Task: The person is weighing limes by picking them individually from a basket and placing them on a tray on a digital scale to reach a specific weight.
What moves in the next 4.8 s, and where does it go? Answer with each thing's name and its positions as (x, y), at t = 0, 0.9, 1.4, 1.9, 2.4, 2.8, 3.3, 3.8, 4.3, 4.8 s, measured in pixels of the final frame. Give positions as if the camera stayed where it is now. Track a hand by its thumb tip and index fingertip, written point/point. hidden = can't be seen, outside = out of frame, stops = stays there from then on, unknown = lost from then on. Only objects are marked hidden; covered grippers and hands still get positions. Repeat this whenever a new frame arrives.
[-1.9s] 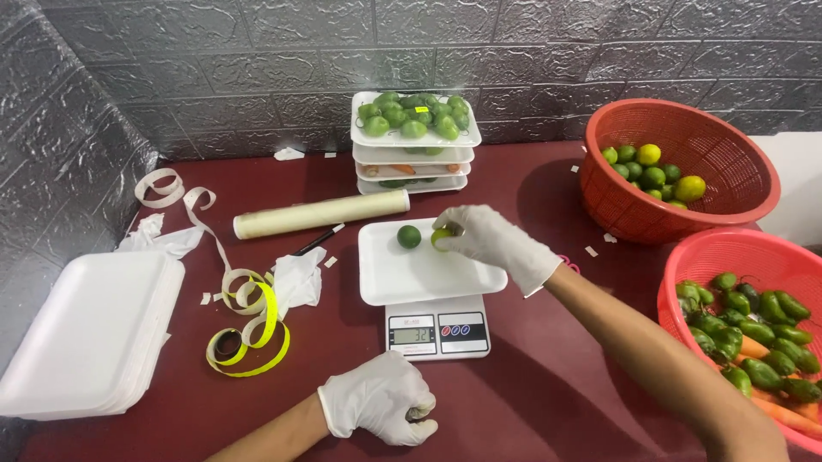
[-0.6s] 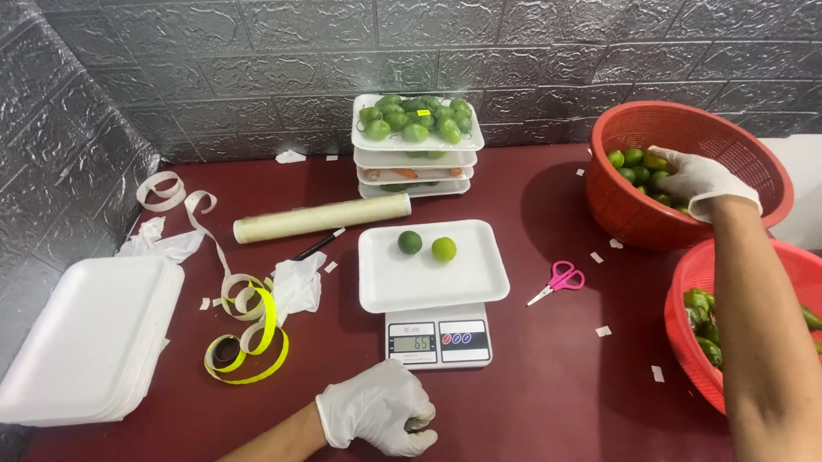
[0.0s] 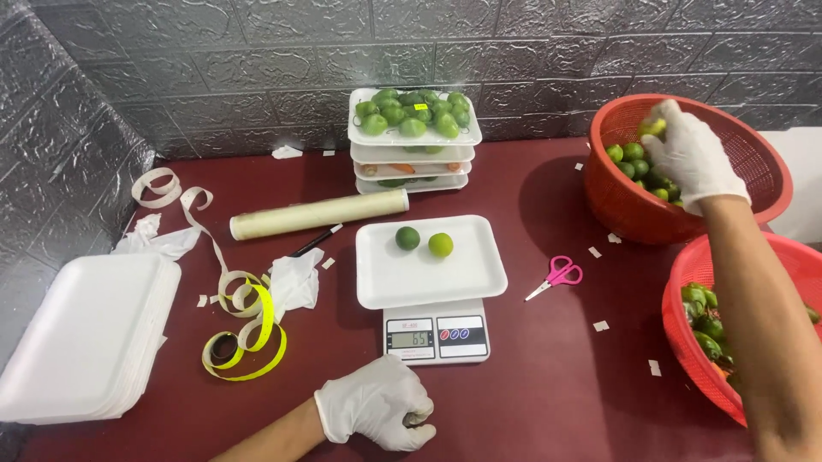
small yellow lime: (652, 126) (476, 232) (465, 240) stops
large yellow lime: (698, 189) (698, 189) (698, 189) (698, 189) (698, 189) (698, 189) (692, 185) (683, 150) (555, 177) (471, 262)
right hand: (646, 140)/(659, 120) (482, 248)/(476, 222) (478, 253)/(470, 233) (527, 188)/(521, 159) (710, 175)/(713, 156) (694, 186)/(702, 157) (693, 196)/(700, 199) (673, 167)/(689, 135) (556, 197)/(553, 157) (474, 289)/(461, 250)

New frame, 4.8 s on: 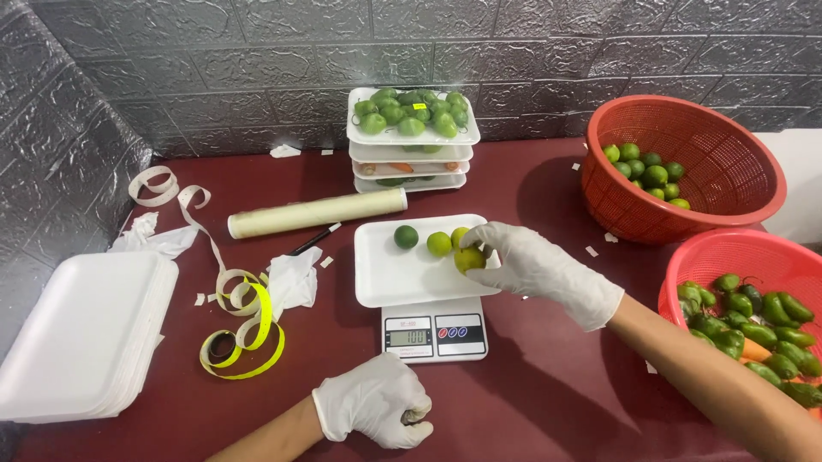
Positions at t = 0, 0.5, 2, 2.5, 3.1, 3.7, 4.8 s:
large yellow lime: (470, 259) (458, 265) (451, 264) stops
olive green lime: hidden hidden (671, 195) (657, 146) (463, 216) (420, 255) (417, 266)
right hand: (472, 287)/(459, 248) (464, 282)/(451, 256) (678, 221)/(672, 228) (644, 155)/(645, 143) (461, 228)/(455, 210) (426, 265)/(411, 246) (611, 129)/(609, 118)

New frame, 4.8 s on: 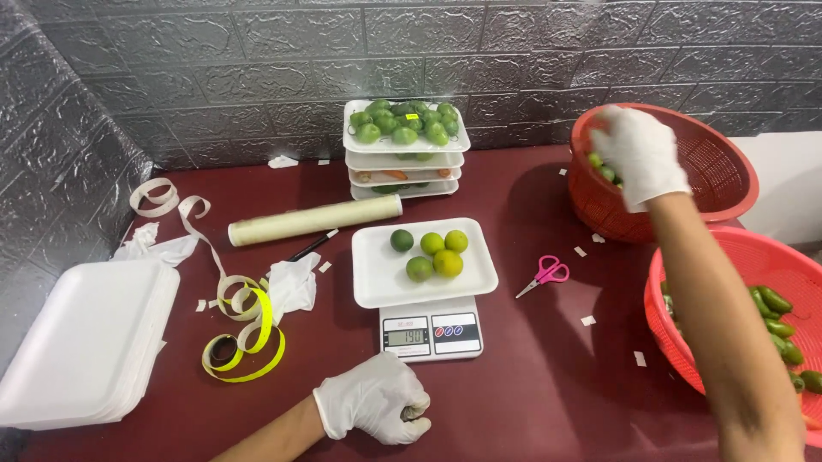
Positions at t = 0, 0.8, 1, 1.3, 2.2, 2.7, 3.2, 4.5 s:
green lime: hidden (623, 176) (621, 173) (619, 174) (553, 119) (417, 212) (386, 244) (377, 272)
right hand: (596, 135)/(594, 124) (618, 194)/(620, 201) (604, 192)/(609, 196) (605, 196)/(607, 193) (539, 135)/(547, 104) (420, 221)/(406, 201) (398, 254)/(377, 238) (448, 148)/(438, 139)

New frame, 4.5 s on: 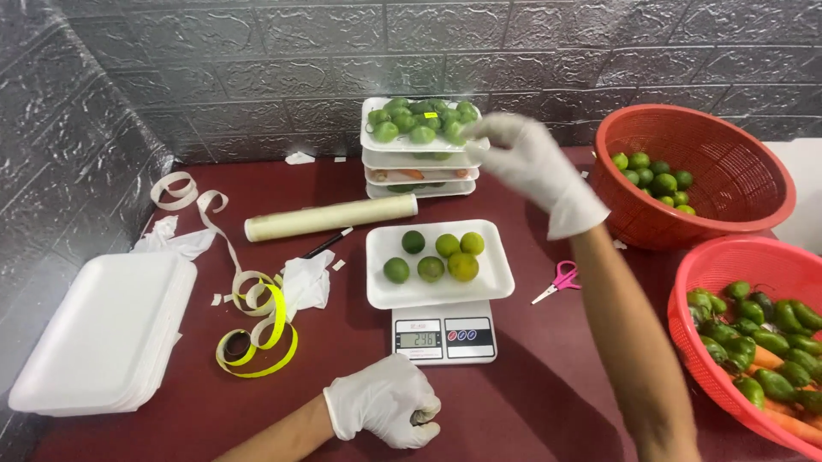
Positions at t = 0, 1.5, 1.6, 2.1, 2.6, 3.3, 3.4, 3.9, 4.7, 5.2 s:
green lime: hidden (635, 141) (602, 134) (439, 191) (389, 241) (391, 249) stops
right hand: (469, 150)/(459, 141) (628, 156)/(625, 138) (593, 153)/(594, 124) (440, 208)/(430, 176) (397, 250)/(383, 233) (395, 253)/(383, 231) (397, 245)/(387, 225) (431, 224)/(414, 202) (646, 189)/(648, 185) (669, 206)/(678, 223)

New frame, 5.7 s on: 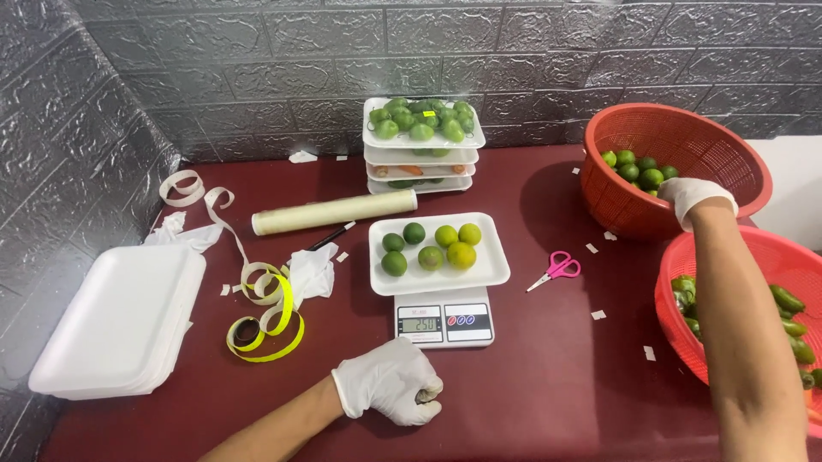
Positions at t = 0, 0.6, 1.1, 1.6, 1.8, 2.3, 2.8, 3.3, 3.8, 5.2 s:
green lime: hidden (670, 141) (520, 222) (484, 253) stops
right hand: (686, 213)/(666, 211) (659, 153)/(665, 131) (513, 230)/(520, 216) (477, 254)/(486, 247) (475, 256)/(483, 249) (486, 237)/(494, 236) (493, 231)/(500, 231) (507, 221)/(512, 218) (632, 138)/(625, 145) (615, 149)/(609, 132)

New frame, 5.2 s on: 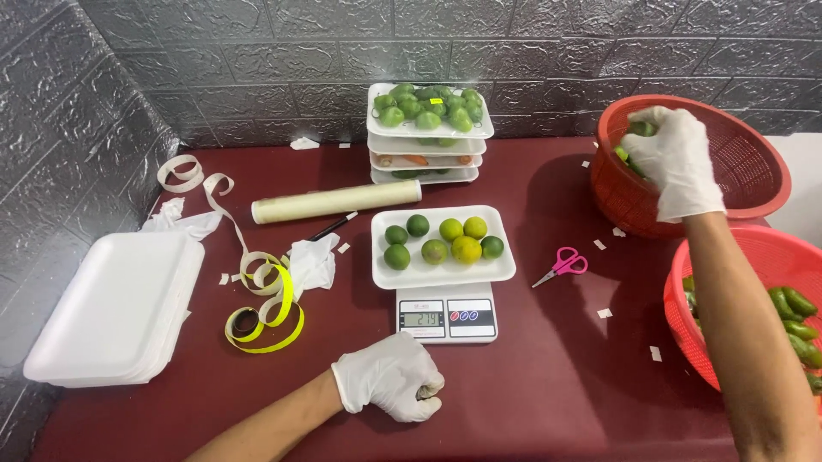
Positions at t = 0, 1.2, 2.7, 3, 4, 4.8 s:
light green lime: (451, 230) (451, 230) (451, 230) (451, 230) (451, 230) (430, 260)
large yellow lime: (466, 250) (466, 250) (466, 250) (466, 250) (466, 250) (450, 257)
olive green lime: (434, 252) (434, 252) (434, 252) (434, 252) (434, 252) (424, 269)
dark green lime: (641, 130) (453, 206) (452, 221) (452, 221) (452, 221) (445, 225)
left hand: (431, 396)/(409, 393) (430, 395)/(409, 391) (433, 395)/(412, 390) (438, 396)/(415, 391) (367, 247)/(357, 230) (365, 244)/(380, 246)
right hand: (633, 142)/(628, 123) (464, 212)/(444, 197) (462, 210)/(453, 197) (469, 212)/(458, 198) (510, 241)/(505, 219) (495, 253)/(492, 225)

